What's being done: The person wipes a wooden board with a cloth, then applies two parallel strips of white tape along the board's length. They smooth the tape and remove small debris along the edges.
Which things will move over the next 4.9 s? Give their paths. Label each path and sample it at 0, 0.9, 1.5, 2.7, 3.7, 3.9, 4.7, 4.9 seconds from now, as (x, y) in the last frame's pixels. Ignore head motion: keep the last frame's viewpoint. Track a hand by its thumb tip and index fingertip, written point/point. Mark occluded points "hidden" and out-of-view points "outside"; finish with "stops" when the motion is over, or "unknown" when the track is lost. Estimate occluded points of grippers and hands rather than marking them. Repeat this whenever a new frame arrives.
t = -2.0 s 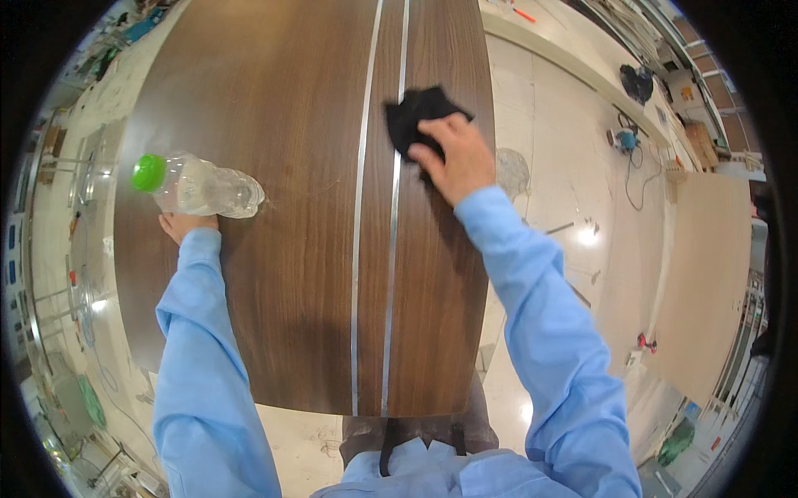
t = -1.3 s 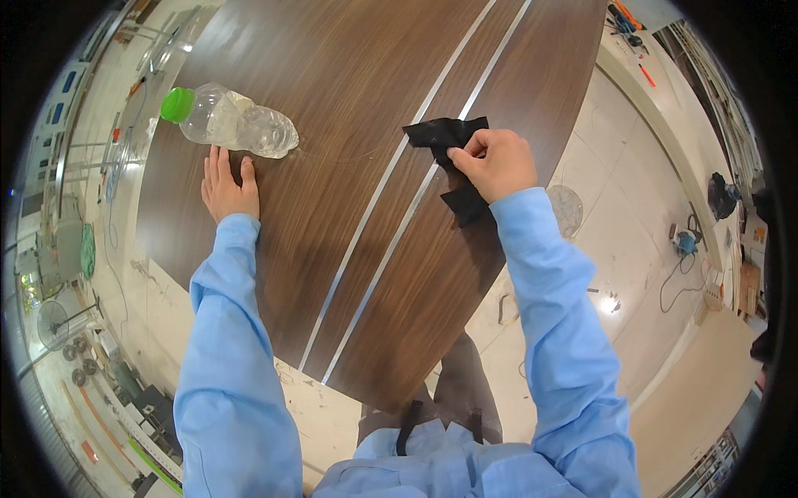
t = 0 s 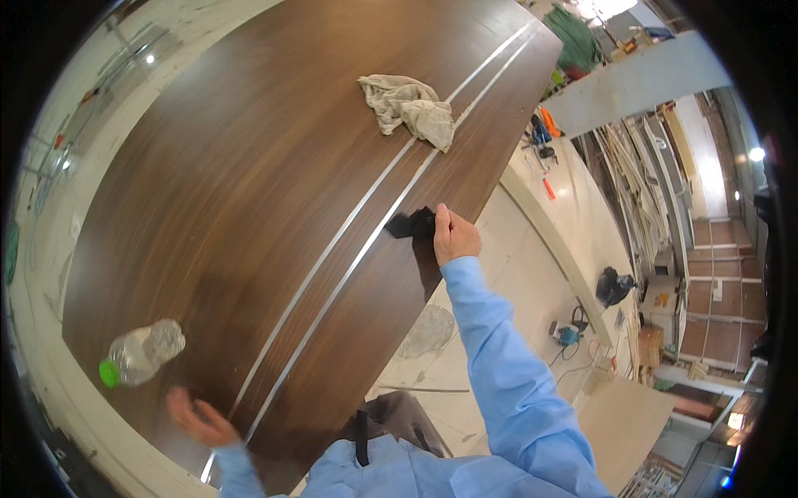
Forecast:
black cloth: (416, 224) (426, 214) (421, 216) (423, 211) (422, 210) (424, 213) (443, 198) (474, 156)
stained beige rag: (409, 108) (304, 85) (311, 83) (312, 85) (311, 84) (310, 85) (319, 84) (323, 86)
left hand: (197, 400)/(179, 386) (309, 73)/(308, 75) (315, 73)/(313, 72) (320, 70)/(317, 70) (322, 70)/(320, 72) (322, 72)/(318, 74) (302, 70)/(311, 78) (311, 77)/(302, 76)
right hand: (439, 215)/(439, 226) (422, 193)/(432, 197) (424, 190)/(432, 194) (430, 188)/(438, 189) (428, 188)/(442, 183) (431, 190)/(441, 188) (445, 171)/(455, 168) (490, 127)/(491, 127)

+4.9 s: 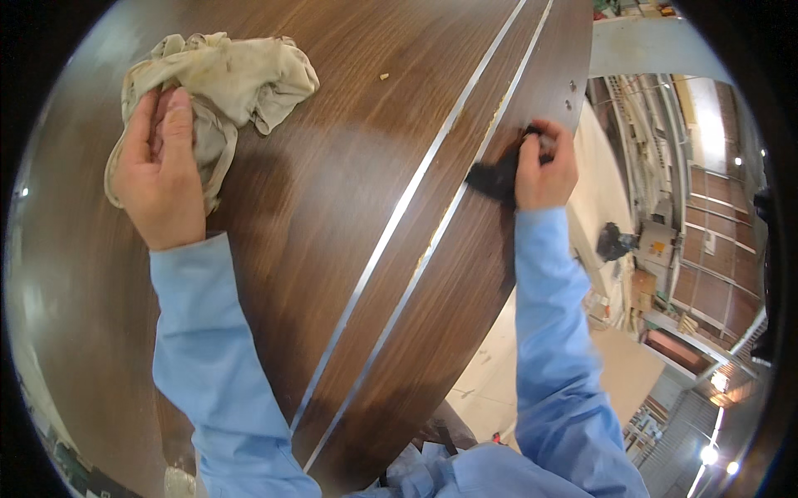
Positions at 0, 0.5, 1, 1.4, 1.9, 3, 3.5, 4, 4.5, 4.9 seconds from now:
black cloth: (501, 174) (489, 148) (484, 146) stops
stained beige rag: (209, 100) (161, 98) stops
left hand: (174, 102)/(168, 92) (364, 284)/(369, 275) (371, 274)/(372, 269) (381, 263)/(380, 261) (393, 228)/(392, 225) (387, 257)/(392, 251) (394, 246)/(401, 239) (395, 240)/(400, 236) (400, 237)/(403, 231) (403, 229)/(406, 223)
right hand: (533, 129)/(534, 126) (530, 102)/(525, 100) (533, 106)/(526, 108) (537, 113)/(529, 117) (530, 105)/(526, 104) stops

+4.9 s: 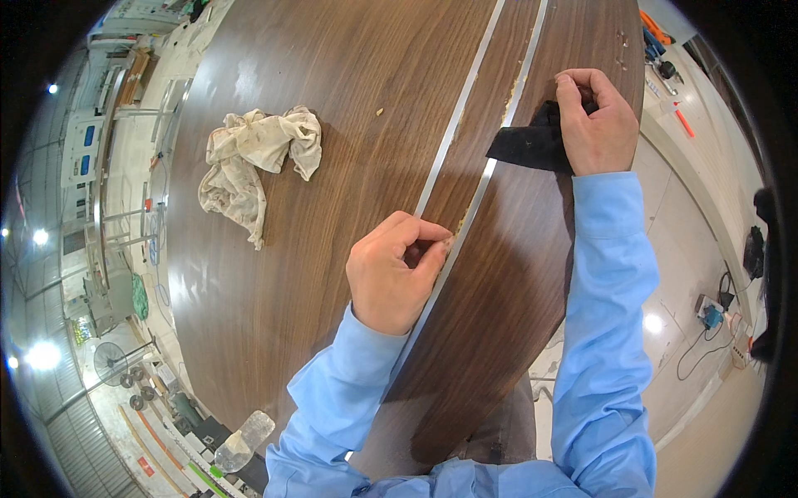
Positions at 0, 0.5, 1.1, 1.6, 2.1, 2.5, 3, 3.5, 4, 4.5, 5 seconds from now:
black cloth: (536, 142) (536, 144) (542, 145) (541, 144) (540, 181) (456, 262) (456, 275) (462, 271) (491, 274) (490, 287) (491, 285)
left hand: (441, 241)/(442, 236) (434, 247)/(440, 219) (443, 260)/(461, 235) (436, 264)/(439, 256) (304, 162)/(306, 157) (250, 196)/(316, 169) (256, 190)/(326, 159) (259, 187)/(329, 159) (261, 184)/(327, 159) (265, 182)/(326, 159) (268, 181)/(330, 159)
right hand: (566, 79)/(565, 78) (564, 79)/(565, 79) (567, 78)/(567, 78) (566, 78)/(568, 79) (581, 157)/(556, 137) (447, 236)/(461, 236) (453, 227)/(468, 240) (467, 212)/(479, 217) (499, 215)/(508, 213) (492, 220)/(507, 227) (494, 219)/(508, 225)

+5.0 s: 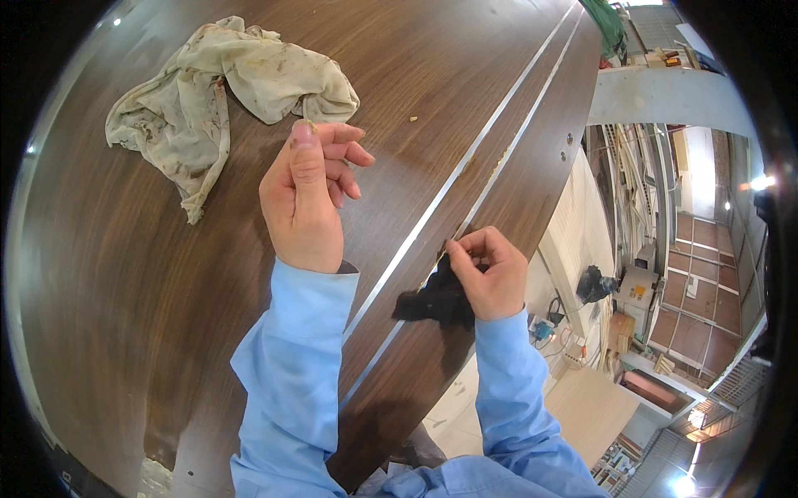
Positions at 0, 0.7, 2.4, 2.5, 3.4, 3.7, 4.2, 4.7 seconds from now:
black cloth: (441, 296) (477, 292) (494, 221) (501, 217) (502, 213) (504, 212) (514, 195) (510, 202)
right hand: (454, 242)/(463, 248) (521, 255)/(502, 249) (509, 156)/(516, 164) (514, 154)/(520, 162) (503, 154)/(512, 162) (505, 153)/(513, 161) (535, 144)/(531, 146) (513, 149)/(522, 152)

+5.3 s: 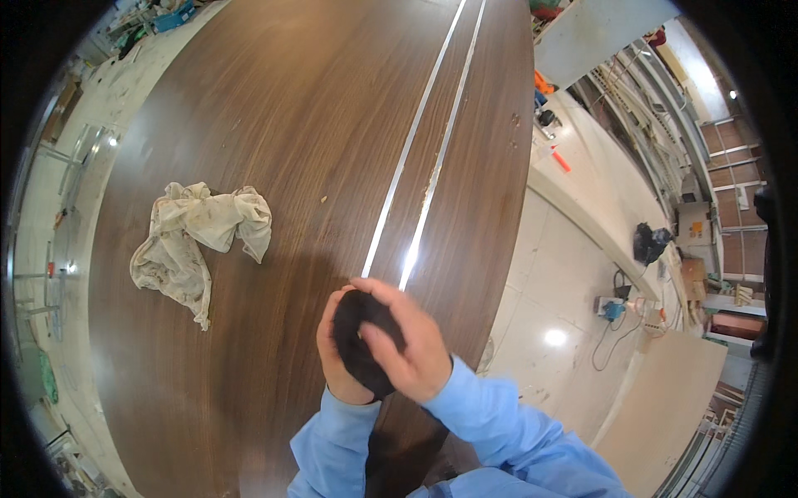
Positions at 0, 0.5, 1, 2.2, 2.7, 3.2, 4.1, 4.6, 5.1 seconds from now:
black cloth: (362, 339) (363, 310) (424, 225) (432, 217) (435, 211) (433, 210) (444, 186) (441, 183) (477, 135)
left hand: (370, 323)/(366, 291) (315, 291)/(333, 277) (298, 236)/(292, 202) (275, 227)/(277, 202) stops
right hand: (372, 322)/(361, 285) (379, 335)/(374, 281) (412, 224)/(418, 210) (411, 201)/(428, 199) (413, 196)/(431, 193) (415, 197)/(428, 190) (422, 169)/(437, 165) (418, 177)/(433, 167) (464, 125)/(474, 121)

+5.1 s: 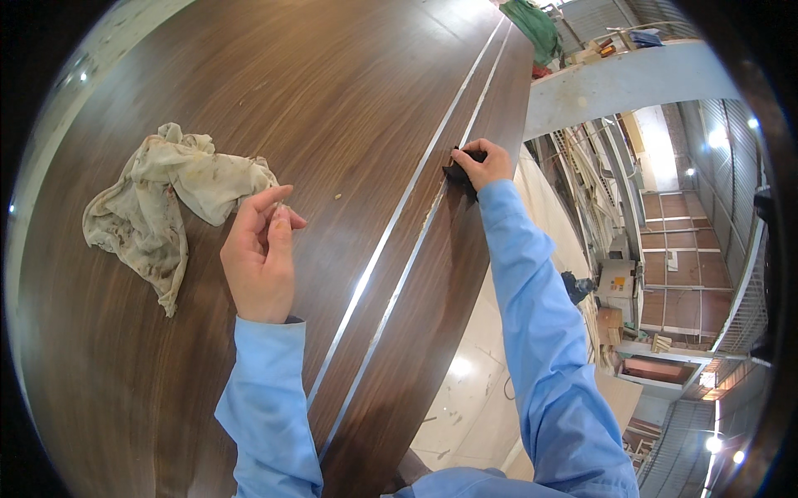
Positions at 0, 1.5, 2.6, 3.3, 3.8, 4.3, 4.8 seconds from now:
black cloth: (464, 172) (411, 254) (437, 156) (331, 386) (364, 382) (379, 357) (372, 341)
stained beige rag: (162, 194) (162, 194) (162, 194) (278, 399) (241, 404) (246, 394) (246, 394)
left hand: (281, 214)/(287, 188) (268, 211)/(275, 189) (240, 202)/(232, 170) (327, 415)/(330, 401) (307, 432)/(277, 405) (343, 345)/(344, 335) (340, 326)/(334, 322)
right hand: (455, 160)/(464, 159) (423, 273)/(411, 260) (398, 201)/(408, 164) (348, 416)/(338, 398) (380, 372)/(380, 358) (469, 231)/(486, 232) (470, 221)/(464, 234)

